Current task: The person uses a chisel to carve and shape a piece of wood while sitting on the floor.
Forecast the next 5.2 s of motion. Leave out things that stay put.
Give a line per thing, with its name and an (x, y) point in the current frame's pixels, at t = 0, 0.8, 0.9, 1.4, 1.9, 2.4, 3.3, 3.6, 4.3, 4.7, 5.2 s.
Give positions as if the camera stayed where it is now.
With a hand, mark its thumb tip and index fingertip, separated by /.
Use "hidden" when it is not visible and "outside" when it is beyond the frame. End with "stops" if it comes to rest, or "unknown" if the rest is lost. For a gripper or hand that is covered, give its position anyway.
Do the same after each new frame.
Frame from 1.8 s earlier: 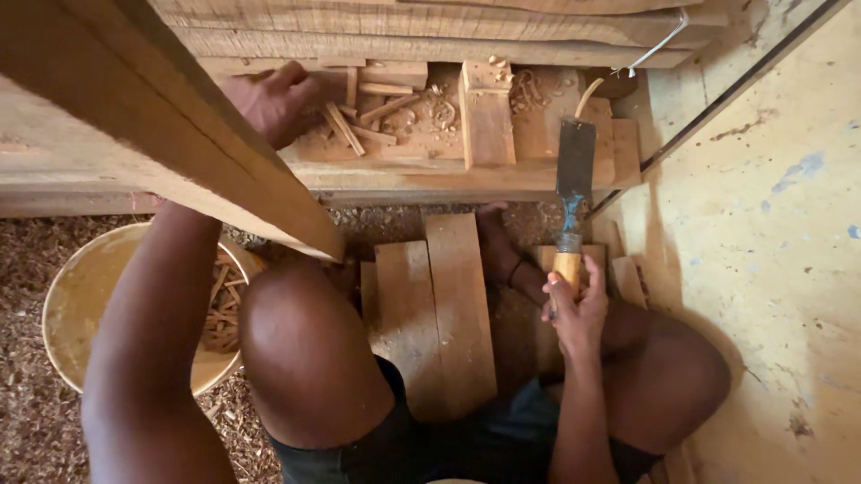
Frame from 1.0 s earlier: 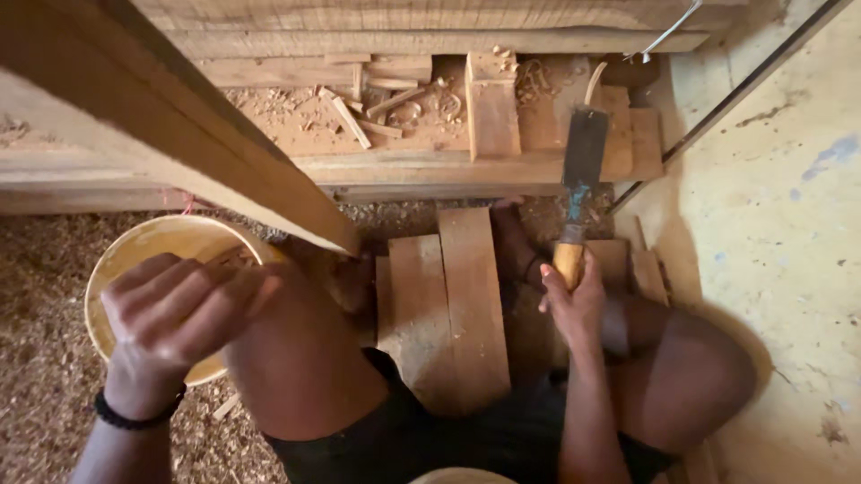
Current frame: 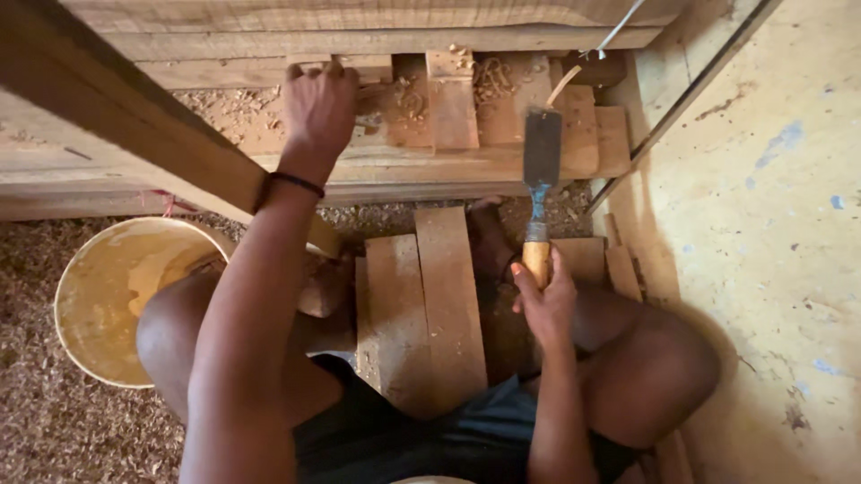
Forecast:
wide chisel with wooden handle: (538, 200) (533, 199) (534, 199) (535, 207) (536, 204) (536, 206) (539, 200) (541, 201) (555, 205) (574, 235) (548, 247)
small wooden peg: hidden (403, 94) (423, 123) (454, 131) (460, 131) (466, 131) (457, 113) (462, 110) (468, 111) (467, 115) (467, 123)
left hand: (340, 93)/(342, 87) (386, 81)/(388, 84) (408, 96)/(413, 99) (443, 101)/(455, 109) (464, 151)/(454, 118) (471, 153)/(463, 122) (465, 149)/(458, 110) (469, 147)/(465, 103) (479, 148)/(473, 104) (479, 151)/(478, 75) (607, 270)/(604, 218)
right hand: (515, 266)/(538, 243) (510, 265)/(534, 244) (509, 266)/(534, 244) (508, 276)/(528, 257) (509, 273)/(529, 253) (509, 274)/(530, 257) (514, 268)/(530, 253) (517, 269)/(532, 254) (555, 270)/(579, 243) (587, 302)/(600, 267) (575, 319)/(576, 280)

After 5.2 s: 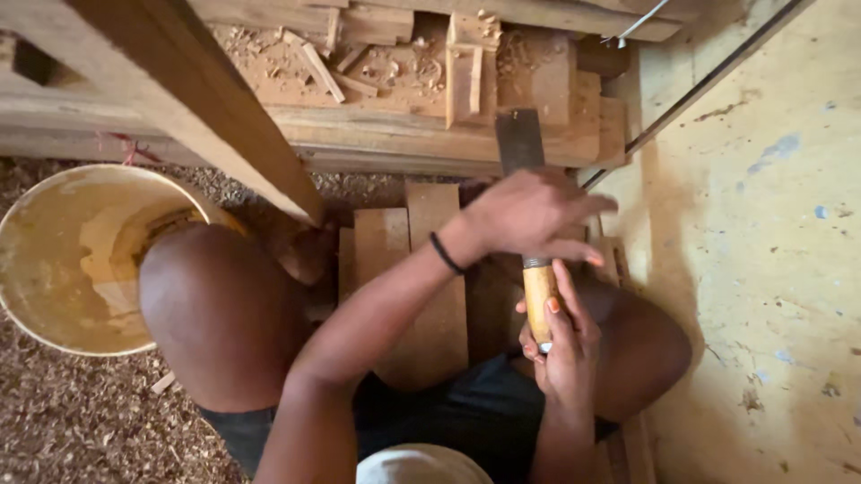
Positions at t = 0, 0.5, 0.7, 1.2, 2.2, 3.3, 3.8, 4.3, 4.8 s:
wide chisel with wooden handle: (531, 229) (529, 232) (529, 232) (523, 230) (508, 191) (546, 248) (544, 247) (525, 228) (521, 226)
left hand: (592, 256)/(592, 204) (597, 246)/(554, 233) (599, 244)/(555, 230) (595, 223)/(558, 219) (577, 186)/(537, 172) (620, 246)/(575, 236) (618, 242)/(570, 235) (604, 212)/(556, 211) (598, 215)/(548, 206)
right hand: (551, 300)/(555, 263) (562, 301)/(556, 266) (563, 301)/(558, 265) (549, 305)/(549, 263) (522, 258)/(526, 221) (582, 320)/(575, 278) (581, 316)/(573, 276) (554, 301)/(553, 260) (541, 299)/(544, 257)

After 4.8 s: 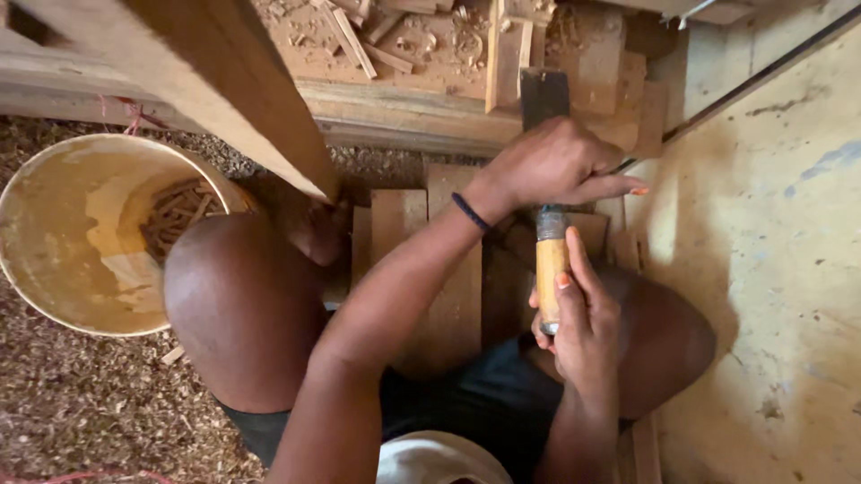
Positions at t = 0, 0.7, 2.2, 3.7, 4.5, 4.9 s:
wide chisel with wooden handle: (549, 199) (544, 183) (545, 174) (571, 156) (568, 167) (581, 188)
left hand: (638, 191)/(580, 178) (627, 179)/(583, 164) (624, 149)/(574, 144) (517, 80)/(515, 35) (515, 95)/(509, 52) (516, 95)/(501, 24)
right hand: (565, 277)/(570, 233) (552, 254)/(560, 209) (560, 244)/(564, 200) (566, 217)/(586, 186) (565, 238)/(575, 206) (589, 255)/(599, 218)

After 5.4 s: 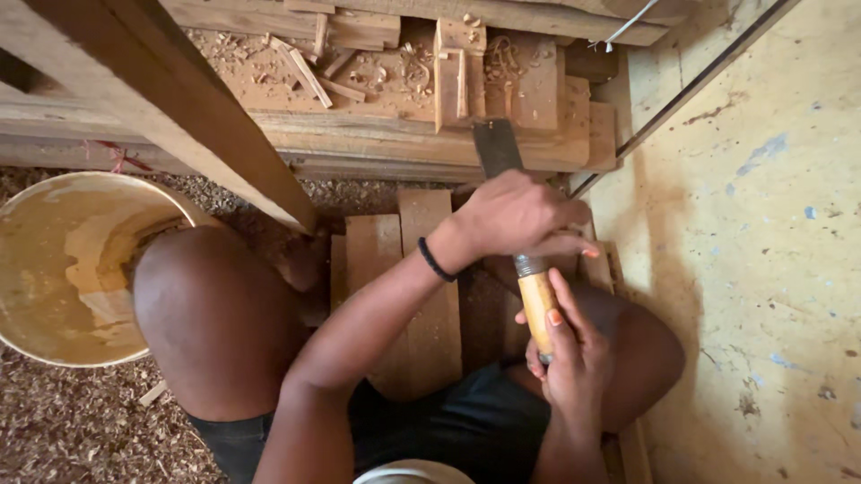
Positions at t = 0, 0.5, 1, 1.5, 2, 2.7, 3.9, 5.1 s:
wide chisel with wooden handle: (522, 239) (515, 236) (516, 235) (504, 232) (488, 221) (486, 195) (491, 193) (482, 163)
left hand: (592, 254)/(568, 219) (580, 239)/(538, 224) (582, 239)/(539, 224) (570, 220)/(539, 214) (551, 219)/(519, 210) (549, 199)/(511, 182) (563, 186)/(525, 173) (548, 150)/(525, 131)
right hand: (556, 312)/(555, 275) (553, 303)/(547, 270) (555, 304)/(549, 271) (534, 302)/(532, 269) (500, 296)/(505, 262) (491, 260)/(499, 226) (507, 255)/(510, 219) (489, 226)/(498, 186)

